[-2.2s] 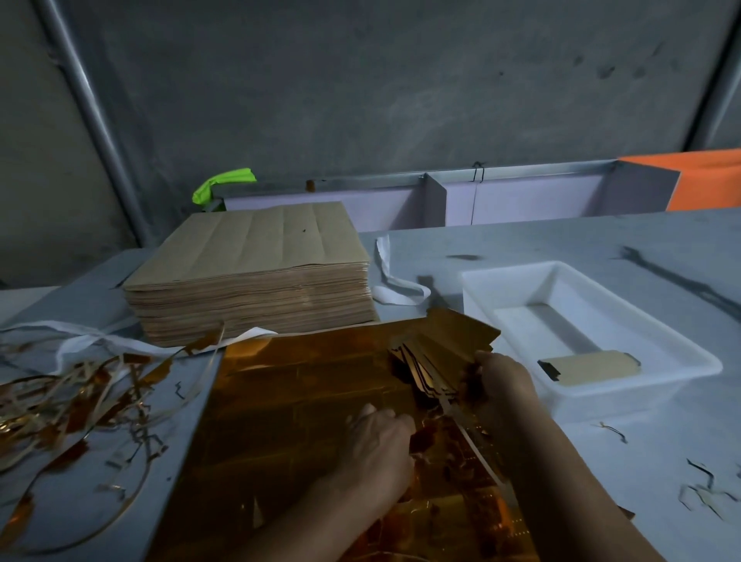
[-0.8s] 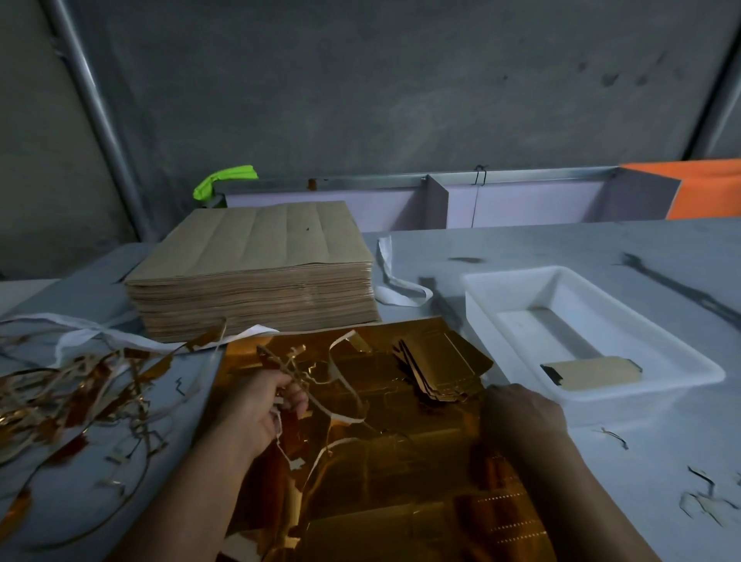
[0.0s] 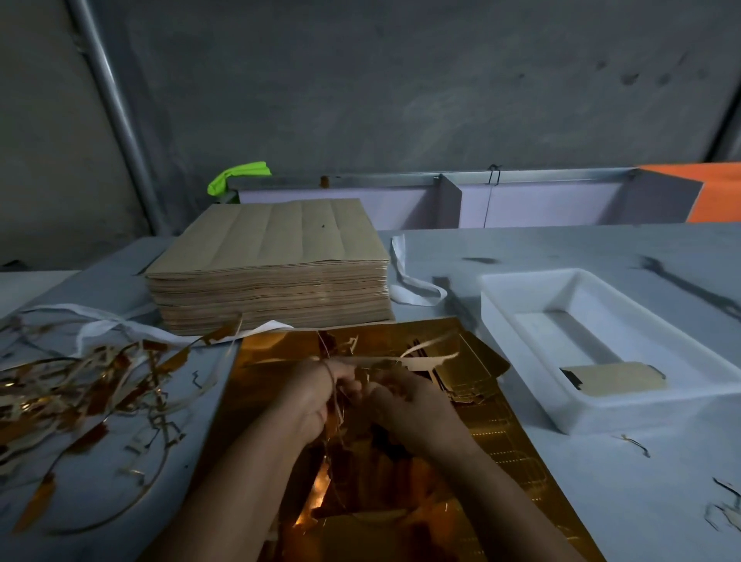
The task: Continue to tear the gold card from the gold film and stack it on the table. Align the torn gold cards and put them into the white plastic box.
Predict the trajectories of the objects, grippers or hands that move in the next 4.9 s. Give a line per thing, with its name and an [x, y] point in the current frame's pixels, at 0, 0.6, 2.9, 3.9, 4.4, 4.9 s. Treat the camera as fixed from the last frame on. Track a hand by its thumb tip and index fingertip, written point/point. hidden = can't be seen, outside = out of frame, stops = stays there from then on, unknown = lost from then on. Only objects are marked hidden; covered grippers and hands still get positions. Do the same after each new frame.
tangle of gold trim strips: [353, 382] [346, 359] [329, 387] [187, 371] [216, 366] [183, 375]
left hand: [354, 373]/[355, 371] [364, 338]/[372, 342] [350, 387]/[349, 385] [211, 371]/[157, 344] [174, 341]/[191, 305] [276, 380]/[260, 355]
right hand: [359, 382]/[363, 375] [357, 346]/[389, 306] [362, 353]/[359, 353] [363, 403]/[369, 377] [362, 408]/[365, 388] [363, 406]/[364, 390]

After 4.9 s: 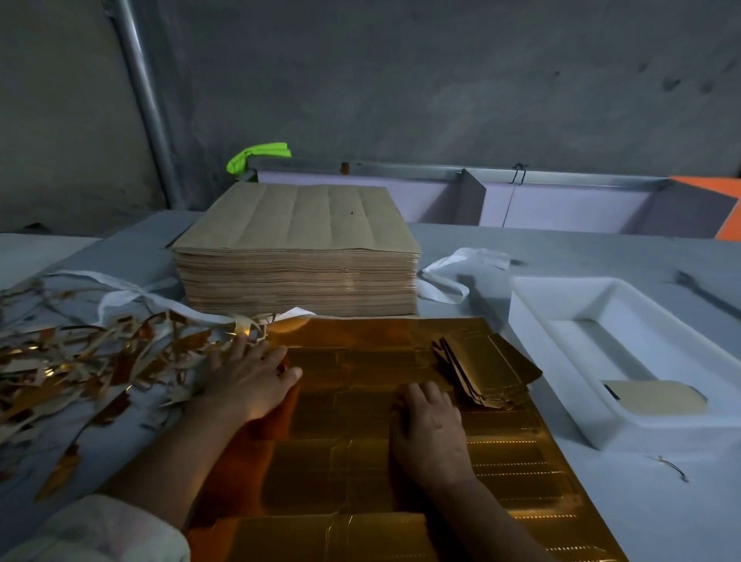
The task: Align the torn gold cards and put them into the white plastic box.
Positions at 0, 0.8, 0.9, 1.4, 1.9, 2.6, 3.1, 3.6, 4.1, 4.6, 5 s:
stack of die-cut gold cards: [486, 367] [486, 367] [486, 367] [486, 367] [486, 367] [473, 367] [458, 365] [445, 375] [440, 368] [421, 347] [426, 356]
tangle of gold trim strips: [206, 353] [151, 354] [156, 349] [172, 354] [183, 361] stops
left hand: [300, 367]/[282, 339] [238, 356]/[228, 327] [245, 351]/[234, 331] [248, 345]/[229, 336] [385, 359]/[385, 356] [405, 387]/[399, 385] [407, 390]/[402, 387] [408, 389]/[401, 386] [409, 389]/[407, 385] [391, 367]/[390, 360] [416, 377]/[408, 366]
right hand: [390, 401]/[391, 385] [390, 403]/[390, 387] [388, 403]/[390, 387] [390, 402]/[390, 387] [401, 398]/[397, 385] [462, 364]/[497, 336] [452, 370]/[476, 344] [457, 362]/[477, 346] [448, 367]/[450, 361] [428, 364]/[427, 343] [427, 389]/[429, 354]

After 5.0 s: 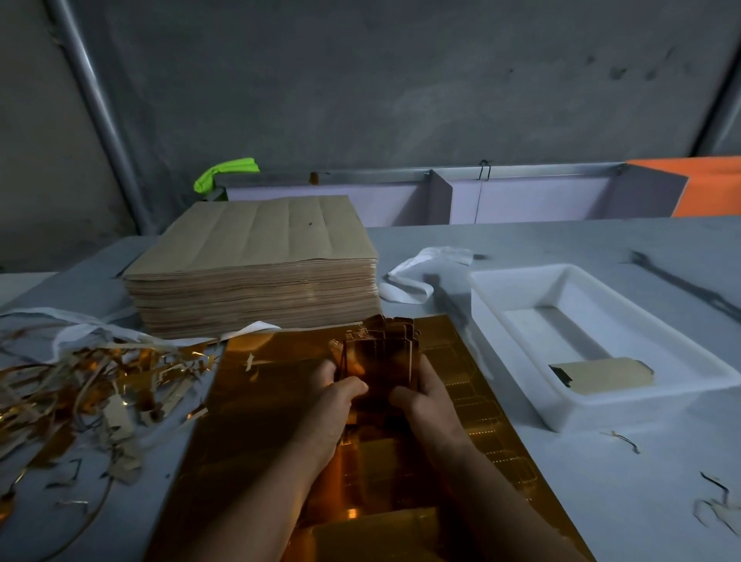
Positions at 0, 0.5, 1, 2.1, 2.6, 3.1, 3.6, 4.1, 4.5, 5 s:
stack of die-cut gold cards: [380, 359] [386, 362] [385, 356] [366, 384] [367, 383] [365, 386] [365, 386] [366, 386] [375, 383] [379, 346]
left hand: [372, 381]/[365, 371] [388, 378]/[378, 371] [377, 374]/[376, 368] [328, 371]/[336, 340] [338, 363]/[349, 359] [339, 357]/[344, 362] [331, 351]/[337, 362] [333, 351]/[337, 362] [365, 348]/[365, 326] [357, 331]/[366, 325]
right hand: [384, 391]/[383, 357] [388, 382]/[388, 354] [389, 376]/[388, 353] [393, 384]/[383, 370] [385, 359]/[397, 348] [394, 347]/[397, 352] [396, 347]/[393, 357] [391, 381]/[395, 360] [397, 383]/[393, 369] [395, 355]/[412, 326]

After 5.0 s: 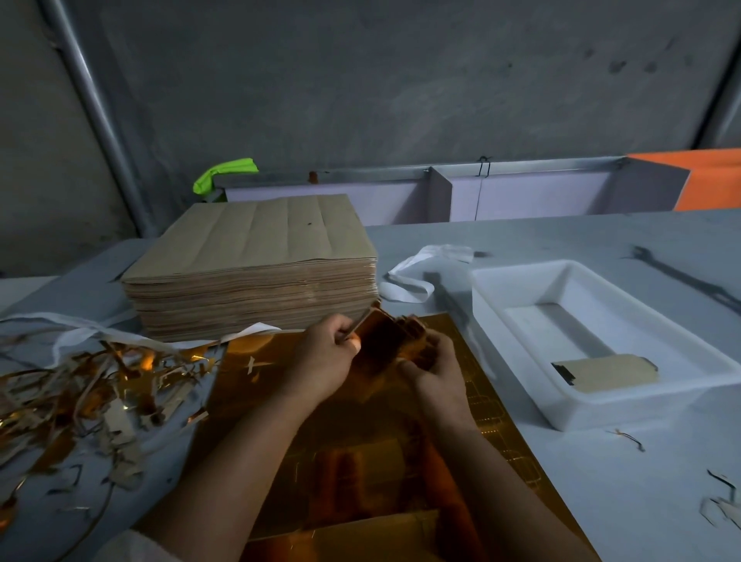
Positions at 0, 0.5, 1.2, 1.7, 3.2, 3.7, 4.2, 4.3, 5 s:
stack of die-cut gold cards: [380, 348] [378, 364] [387, 364] [376, 372] [364, 352] [376, 365] [378, 385] stops
left hand: [357, 332]/[367, 326] [361, 373]/[367, 357] [368, 355]/[379, 345] [356, 366]/[359, 354] [355, 361]/[348, 345] [359, 379]/[354, 353] [361, 394]/[355, 368] stops
right hand: [396, 356]/[413, 327] [389, 383]/[381, 367] [391, 386]/[384, 368] [399, 356]/[384, 361] [423, 343]/[416, 337] [405, 378]/[405, 360] [407, 393]/[411, 373] [415, 387]/[424, 355] [411, 387]/[415, 350]

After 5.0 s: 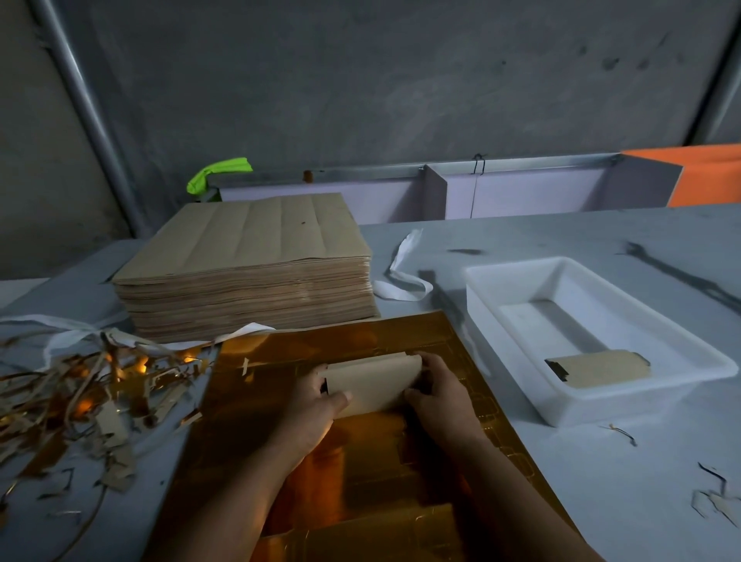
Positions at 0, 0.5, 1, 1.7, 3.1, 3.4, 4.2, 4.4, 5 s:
stack of die-cut gold cards: [370, 384] [363, 373] [357, 373] [370, 377] [371, 358] [369, 360] [372, 373] stops
left hand: [353, 391]/[344, 364] [350, 386]/[340, 372] [348, 387]/[342, 377] [359, 389]/[353, 376] [351, 376]/[349, 353] [356, 372]/[337, 335] [357, 382]/[361, 345] [357, 384]/[363, 347] [348, 384]/[376, 355]
right hand: [405, 385]/[409, 348] [411, 355]/[399, 354] [406, 354]/[396, 353] [416, 353]/[402, 350] [378, 367]/[386, 334] [379, 367]/[395, 321] [400, 336]/[384, 328] [408, 322]/[392, 341] [405, 328]/[388, 325]

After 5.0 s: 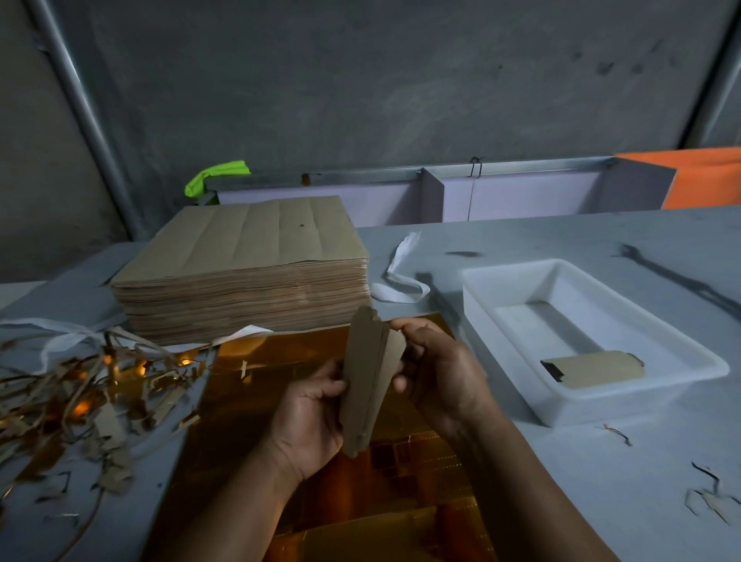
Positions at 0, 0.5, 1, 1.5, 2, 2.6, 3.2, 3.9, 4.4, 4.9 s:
stack of die-cut gold cards: [369, 380] [366, 381] [367, 370] [360, 381] [360, 381] [359, 380] [356, 390] [344, 467] [363, 484] [373, 466]
die-cut gold card with tan back: hidden hidden hidden [385, 372] [411, 360] [430, 359] [414, 364] [397, 424] [392, 434] [402, 396]
left hand: [345, 385]/[373, 356] [347, 388]/[365, 355] [350, 374]/[356, 346] [358, 368]/[364, 353] [343, 369]/[354, 356] [339, 373]/[345, 362] [342, 378]/[352, 369] [346, 394]/[369, 396] [358, 402]/[372, 424] [368, 412]/[371, 413]
right hand: [401, 330]/[385, 327] [408, 339]/[388, 353] [402, 342]/[395, 349] [401, 350]/[402, 365] [433, 353]/[432, 358] [448, 356]/[454, 360] [433, 347]/[429, 349] [382, 381]/[371, 391] [363, 396]/[347, 398] [376, 352]/[358, 357]

